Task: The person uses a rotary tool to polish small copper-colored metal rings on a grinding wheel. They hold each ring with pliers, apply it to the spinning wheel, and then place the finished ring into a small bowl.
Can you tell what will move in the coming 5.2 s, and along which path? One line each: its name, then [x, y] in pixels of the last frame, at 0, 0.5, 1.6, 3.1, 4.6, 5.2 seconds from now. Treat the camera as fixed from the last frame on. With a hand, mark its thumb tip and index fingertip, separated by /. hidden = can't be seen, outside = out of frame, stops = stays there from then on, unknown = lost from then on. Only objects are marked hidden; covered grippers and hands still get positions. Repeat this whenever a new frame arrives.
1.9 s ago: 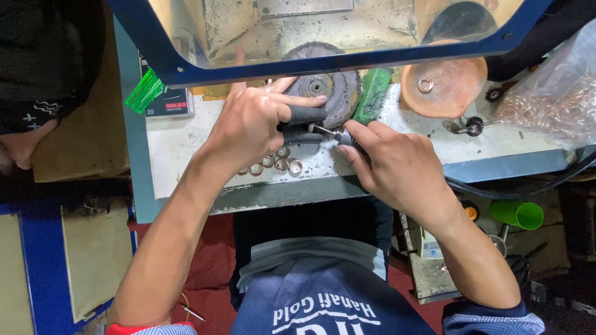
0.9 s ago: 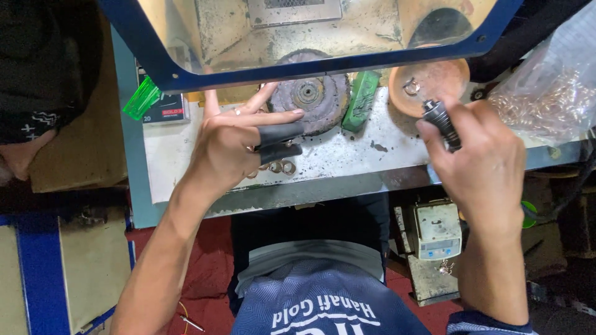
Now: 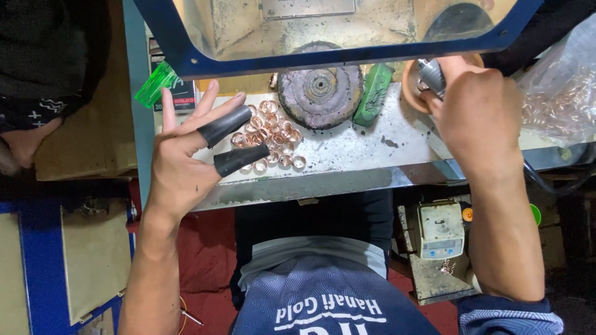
rotary tool handpiece: [433, 76] [432, 72] [330, 110] [405, 129] [361, 144] [352, 138]
small copper ring: [422, 85] hidden hidden hidden [320, 120] [317, 121]
left hand: [262, 160]/[249, 115] [265, 166]/[249, 126] [300, 144]/[306, 113] [280, 130]/[297, 148] [282, 122]/[318, 122] [303, 117]/[328, 123]
right hand: [420, 90]/[440, 76] [438, 90]/[459, 97] [322, 116]/[334, 96] [394, 127]/[409, 126] [351, 149]/[367, 141] [344, 144]/[366, 145]

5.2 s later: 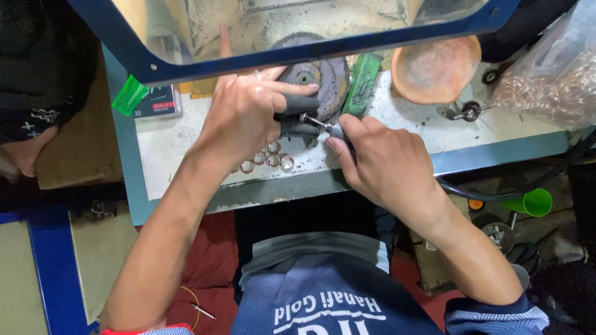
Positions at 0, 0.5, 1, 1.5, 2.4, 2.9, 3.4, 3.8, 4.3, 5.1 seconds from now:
left hand: [286, 114]/[310, 121] [273, 119]/[291, 132] [271, 116]/[286, 136] [272, 115]/[293, 130] [269, 117]/[283, 137] [268, 115]/[283, 140] [268, 119]/[297, 129] [267, 119]/[275, 146] [267, 117]/[276, 142] [267, 119]/[268, 143]
right hand: [330, 141]/[354, 141] [334, 144]/[349, 136] [332, 140]/[348, 134] [334, 144]/[350, 136] [331, 140]/[349, 136] [333, 143]/[345, 129] stops

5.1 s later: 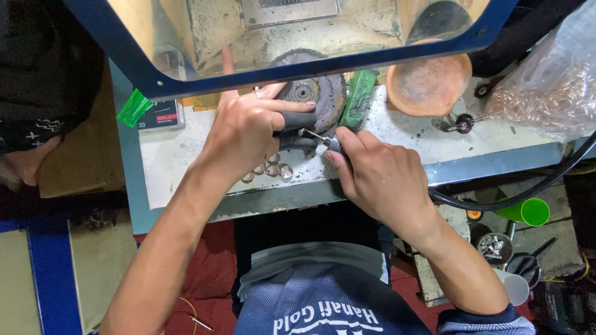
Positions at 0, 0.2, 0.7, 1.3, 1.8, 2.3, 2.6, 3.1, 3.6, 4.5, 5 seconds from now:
left hand: [266, 131]/[267, 155] [268, 130]/[278, 154] [269, 131]/[284, 149] [264, 131]/[275, 157] [266, 133]/[269, 157] [273, 129]/[284, 153] [271, 127]/[287, 150] [262, 129]/[277, 155] [267, 128]/[278, 154] [266, 130]/[281, 152] [270, 128]/[284, 151]
right hand: [329, 154]/[343, 141] [331, 157]/[340, 138] [328, 155]/[341, 139] [328, 156]/[340, 140] [328, 156]/[340, 141] [330, 154]/[340, 135] [329, 156]/[340, 139] [329, 157]/[340, 139] [331, 158]/[341, 140] [330, 158]/[337, 129] [331, 159]/[337, 129]

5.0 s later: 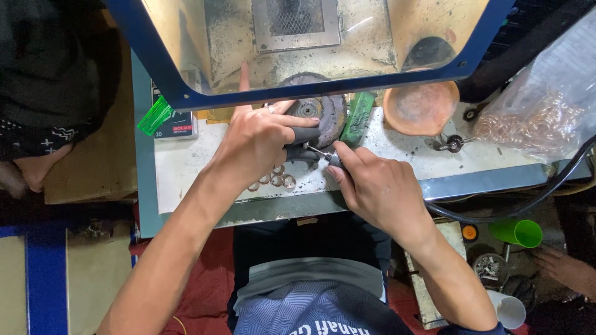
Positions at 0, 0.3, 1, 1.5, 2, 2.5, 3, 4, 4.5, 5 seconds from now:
rotary tool handpiece: [336, 161] [335, 161] [335, 161] [335, 162] [335, 161] [335, 159] [335, 160] [336, 162] [371, 172] [374, 171]
left hand: [277, 141]/[288, 163] [277, 141]/[289, 162] [278, 142]/[277, 169] [273, 140]/[285, 166] [274, 137]/[283, 162] [276, 140]/[282, 164] [269, 140]/[280, 166] [270, 142]/[279, 162] [278, 132]/[278, 161] [257, 159]/[261, 172]
right hand: [332, 171]/[338, 145] [331, 169]/[338, 144] [329, 169]/[337, 144] [331, 170]/[337, 144] [331, 171]/[339, 144] [330, 167]/[339, 143] [330, 169]/[338, 149] [332, 171]/[338, 147] [363, 179]/[372, 153] [367, 178]/[375, 153]

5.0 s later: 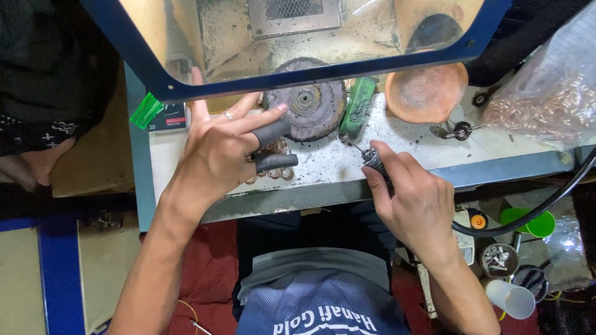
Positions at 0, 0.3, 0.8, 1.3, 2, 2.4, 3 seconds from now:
rotary tool handpiece: [374, 162] [376, 161] [376, 168] [376, 176] [311, 150] [297, 139] [322, 128]
left hand: [251, 151]/[256, 166] [242, 162]/[237, 132] [195, 179]/[185, 177] [207, 200]/[198, 188] [268, 193]/[242, 183] [252, 211]/[220, 184] [267, 182]/[246, 182]
right hand: [366, 169]/[376, 144] [367, 169]/[376, 143] [366, 173]/[375, 148] [373, 185]/[373, 151] [298, 159]/[303, 138] [280, 145]/[294, 121] [305, 125]/[318, 114]

